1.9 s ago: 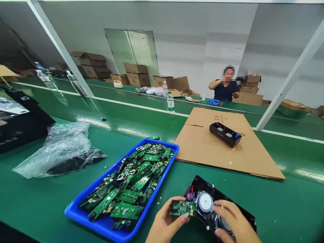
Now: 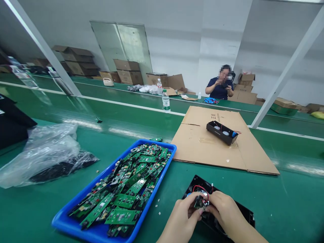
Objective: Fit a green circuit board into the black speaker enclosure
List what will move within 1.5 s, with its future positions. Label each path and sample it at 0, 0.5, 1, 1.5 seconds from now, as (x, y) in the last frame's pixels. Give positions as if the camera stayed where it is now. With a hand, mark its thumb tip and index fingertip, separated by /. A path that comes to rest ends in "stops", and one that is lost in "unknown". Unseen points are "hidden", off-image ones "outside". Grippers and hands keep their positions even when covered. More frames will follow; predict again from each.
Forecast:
right hand: (207, 207)/(204, 207) (213, 189)/(209, 189) (216, 216)/(211, 218) (213, 205)/(209, 210)

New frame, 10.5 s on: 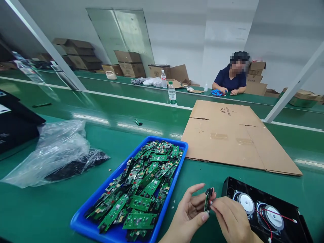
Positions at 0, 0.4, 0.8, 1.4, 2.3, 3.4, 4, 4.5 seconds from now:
small green circuit board: (208, 201) (207, 205) (230, 238) (246, 202) (251, 210) (242, 199) (249, 210) (250, 212)
left hand: (208, 216)/(205, 188) (211, 216)/(210, 188) outside/(227, 226) (249, 206)/(248, 191) (254, 213)/(266, 210) (248, 203)/(245, 195) (248, 211)/(254, 204) (246, 215)/(256, 210)
right hand: (219, 208)/(212, 209) (232, 206)/(223, 200) (278, 242)/(268, 241) (261, 206)/(254, 208) (257, 210)/(250, 205) (264, 212)/(264, 213) (260, 214)/(253, 215) (263, 218)/(257, 228)

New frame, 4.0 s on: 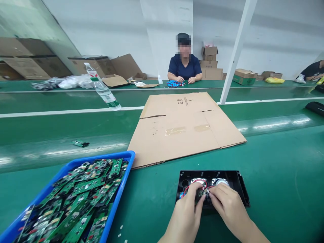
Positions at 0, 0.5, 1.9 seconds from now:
left hand: (200, 195)/(205, 186) (201, 199)/(209, 190) (201, 197)/(210, 194)
right hand: (211, 192)/(207, 195) (213, 195)/(212, 204) (210, 193)/(208, 195)

